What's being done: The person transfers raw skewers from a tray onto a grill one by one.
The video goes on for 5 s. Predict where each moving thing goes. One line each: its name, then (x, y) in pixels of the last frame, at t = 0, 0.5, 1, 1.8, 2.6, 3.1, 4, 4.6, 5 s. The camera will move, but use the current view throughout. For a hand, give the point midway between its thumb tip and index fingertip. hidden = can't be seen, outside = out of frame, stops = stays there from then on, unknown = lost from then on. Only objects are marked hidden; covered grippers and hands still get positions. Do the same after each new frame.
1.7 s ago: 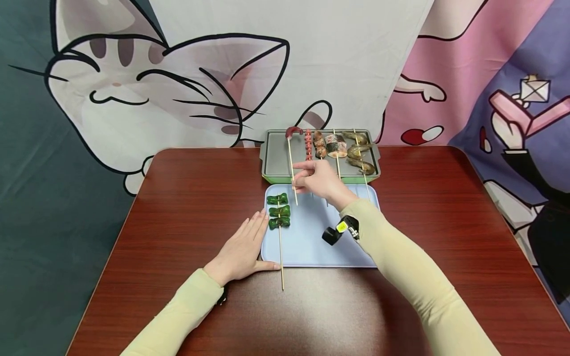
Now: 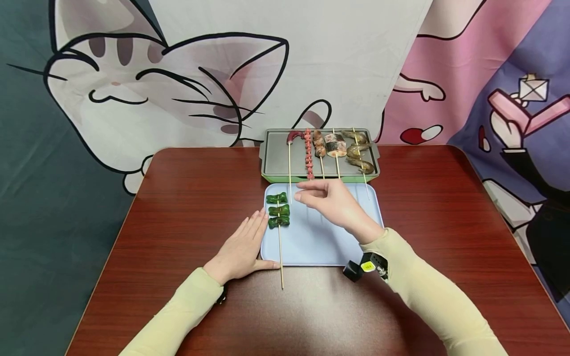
green pepper skewer: (279, 222) (279, 222) (279, 222) (279, 221) (281, 218) (280, 216) (265, 205) (266, 178) (278, 149)
right hand: (295, 192) (292, 215) (286, 234) (279, 245) (285, 248) (285, 247) (277, 239) (275, 211) (281, 176)

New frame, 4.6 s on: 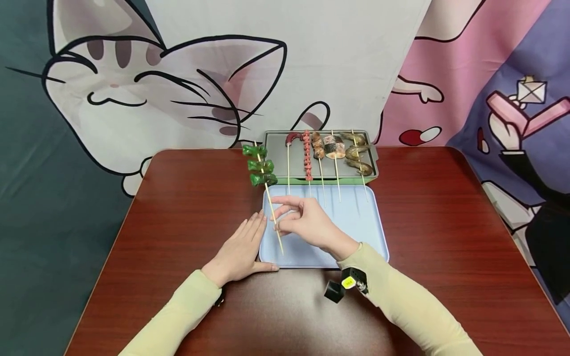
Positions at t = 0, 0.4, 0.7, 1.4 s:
green pepper skewer: (265, 180) (276, 151) (276, 151) (277, 157)
right hand: (273, 213) (279, 178) stops

